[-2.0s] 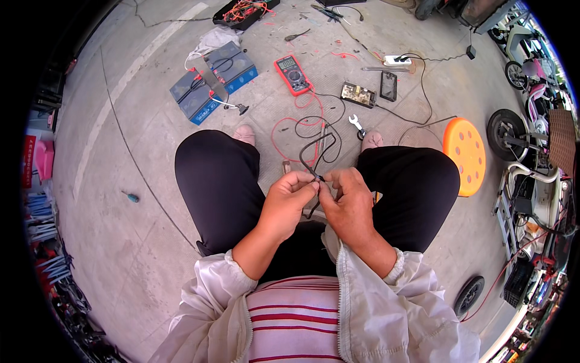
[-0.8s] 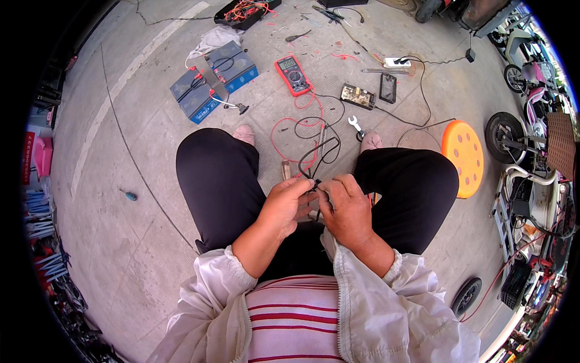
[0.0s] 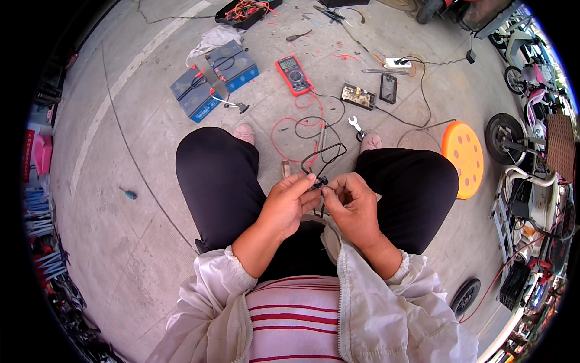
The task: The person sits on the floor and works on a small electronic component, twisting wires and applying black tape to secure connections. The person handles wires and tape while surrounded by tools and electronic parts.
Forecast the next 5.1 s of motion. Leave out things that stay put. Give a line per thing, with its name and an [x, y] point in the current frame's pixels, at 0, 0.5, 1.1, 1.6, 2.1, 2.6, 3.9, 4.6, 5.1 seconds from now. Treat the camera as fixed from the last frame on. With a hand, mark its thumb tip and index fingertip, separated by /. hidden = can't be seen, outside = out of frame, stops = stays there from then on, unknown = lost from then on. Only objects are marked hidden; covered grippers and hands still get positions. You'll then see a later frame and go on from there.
strip of black tape: [322, 182] [324, 181] [318, 184] [323, 191] [326, 181] [336, 177] [326, 195] [321, 192] [320, 199]
left hand: [311, 175]/[315, 180] [314, 179]/[316, 184] [311, 173]/[314, 178] [320, 179]/[316, 182] [311, 173]/[314, 178] [304, 172]/[305, 175] [317, 189]/[316, 184] [312, 199]/[313, 191] [312, 201]/[310, 196]
right hand: [327, 191]/[334, 189] [327, 191]/[332, 188] [343, 177]/[339, 174] [318, 200]/[331, 184] [337, 182]/[335, 185] [364, 172]/[362, 176] [330, 200]/[326, 190] [326, 201]/[323, 196] [328, 204]/[324, 202]

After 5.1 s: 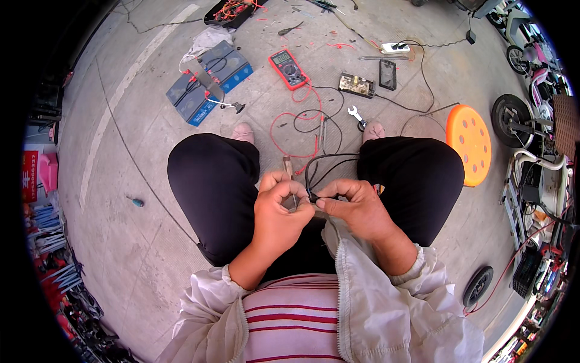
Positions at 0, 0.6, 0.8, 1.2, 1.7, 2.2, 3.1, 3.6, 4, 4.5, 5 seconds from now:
black cable with spliced wires: [309, 190] [320, 192] [319, 192] [284, 170] [376, 163] [374, 145] [368, 149] [368, 149] [371, 148] [372, 145] [366, 141]
strip of black tape: [314, 198] [327, 198] [329, 202] [385, 174] [407, 187] [414, 171] [409, 173] [412, 170] [415, 169] [415, 169] [410, 174]
left hand: [306, 201]/[304, 196] [314, 195]/[322, 194] [309, 189]/[318, 192] [286, 169]/[303, 163] [401, 184]/[398, 155] [396, 165]/[395, 141] [393, 168]/[389, 147] [392, 169]/[389, 146] [393, 169]/[391, 147] [394, 165]/[391, 146] [388, 162]/[385, 145]
right hand: [322, 203]/[318, 201] [333, 202]/[330, 200] [340, 203]/[337, 200] [392, 182]/[390, 179] [414, 194]/[411, 190] [441, 176]/[431, 171] [427, 185]/[437, 179] [432, 180]/[435, 179] [438, 172]/[436, 178] [447, 169]/[440, 171] [433, 186]/[432, 185]

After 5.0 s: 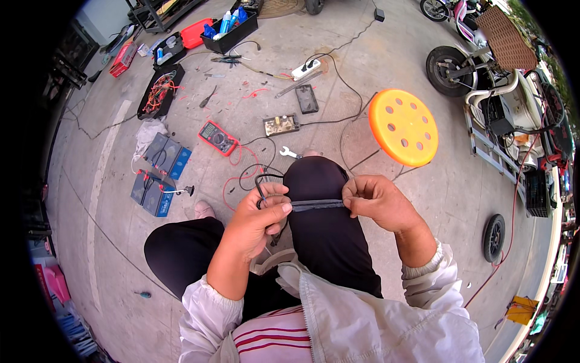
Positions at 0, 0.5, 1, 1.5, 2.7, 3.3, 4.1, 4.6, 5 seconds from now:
black cable with spliced wires: [263, 197] [247, 222] [232, 232] [245, 241] [256, 203] [267, 197] stops
strip of black tape: [317, 205] [318, 205] [243, 220] [261, 251] [306, 199] [320, 194] stops
left hand: [288, 207]/[284, 190] [265, 208]/[282, 224] [261, 222]/[261, 227] [271, 243]/[271, 251] [281, 196]/[284, 194] [293, 190]/[292, 192] [280, 189]/[286, 191] [297, 192]/[288, 196] [276, 190]/[288, 192]
right hand: [349, 203]/[347, 203] [329, 203]/[329, 208] [274, 225]/[275, 228] [288, 238]/[289, 246] [339, 198]/[345, 201] [353, 183]/[353, 188] [363, 180]/[358, 186] [367, 178]/[361, 185] [377, 178]/[371, 184]

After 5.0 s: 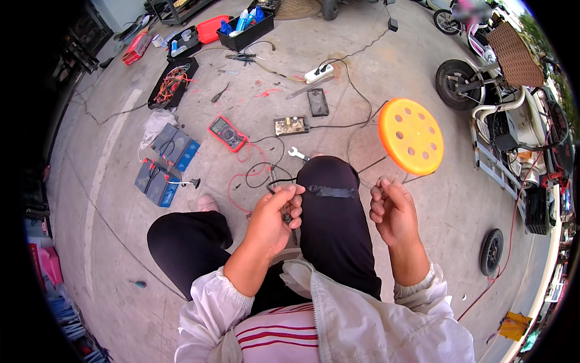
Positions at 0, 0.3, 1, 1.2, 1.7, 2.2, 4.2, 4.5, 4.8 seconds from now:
black cable with spliced wires: [275, 191] [257, 221] [230, 225] [233, 226] [236, 231] [242, 224] stops
left hand: [288, 185]/[300, 189] [233, 188]/[268, 181] [227, 225]/[232, 221] [229, 226]/[234, 224] [223, 220]/[228, 221] [232, 223]/[243, 222] [241, 235]/[238, 233] [241, 235]/[236, 227] [242, 233]/[237, 226]
right hand: [386, 182]/[380, 186] [291, 235]/[288, 224] [240, 234]/[240, 227] [242, 234]/[241, 225] [251, 219]/[248, 222] [249, 223]/[249, 226] [251, 219]/[243, 223] [252, 215]/[250, 220] [252, 215]/[251, 221]

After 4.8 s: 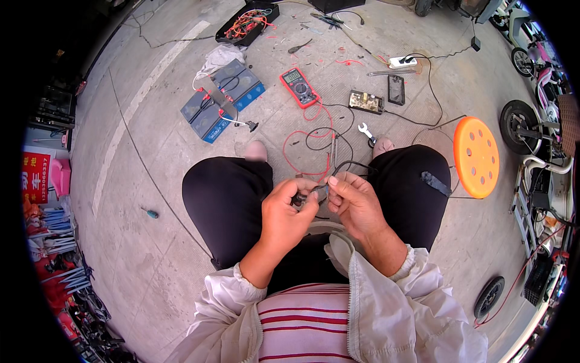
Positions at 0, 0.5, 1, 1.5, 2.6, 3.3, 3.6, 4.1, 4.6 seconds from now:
left hand: [314, 195]/[311, 186] [310, 196]/[309, 193] [312, 198]/[310, 195] [322, 202]/[321, 198] [315, 180]/[313, 179] [310, 181]/[310, 183] [314, 181]/[315, 182] [304, 174]/[307, 177] [314, 181]/[314, 181]
right hand: [335, 179]/[331, 185] [331, 183]/[325, 181] [326, 199]/[328, 195] [329, 197]/[333, 191] [332, 193]/[335, 182] [331, 190]/[332, 184] [328, 191]/[327, 191] [335, 186]/[331, 188] [327, 196]/[331, 193]

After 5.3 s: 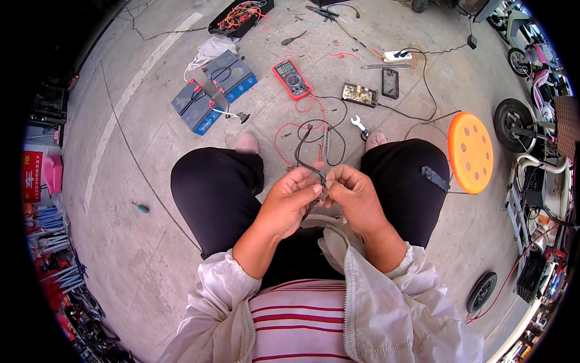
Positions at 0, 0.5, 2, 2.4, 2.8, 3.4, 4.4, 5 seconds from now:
black cable with spliced wires: [322, 180] [317, 180] [313, 187] [311, 188] [309, 188] [313, 183] [319, 185] [319, 181]
left hand: [319, 187]/[323, 167] [317, 185]/[319, 168] [312, 195]/[314, 197] [309, 201]/[310, 185] [301, 191]/[303, 192] [305, 190]/[308, 188] [310, 187]/[316, 187] [312, 187]/[318, 181]
right hand: [326, 184]/[326, 183] [324, 185]/[325, 181] [321, 197]/[307, 177] [320, 192]/[317, 181] [319, 192]/[315, 189] [327, 183]/[330, 178] [324, 186]/[328, 180] [322, 191]/[329, 185]

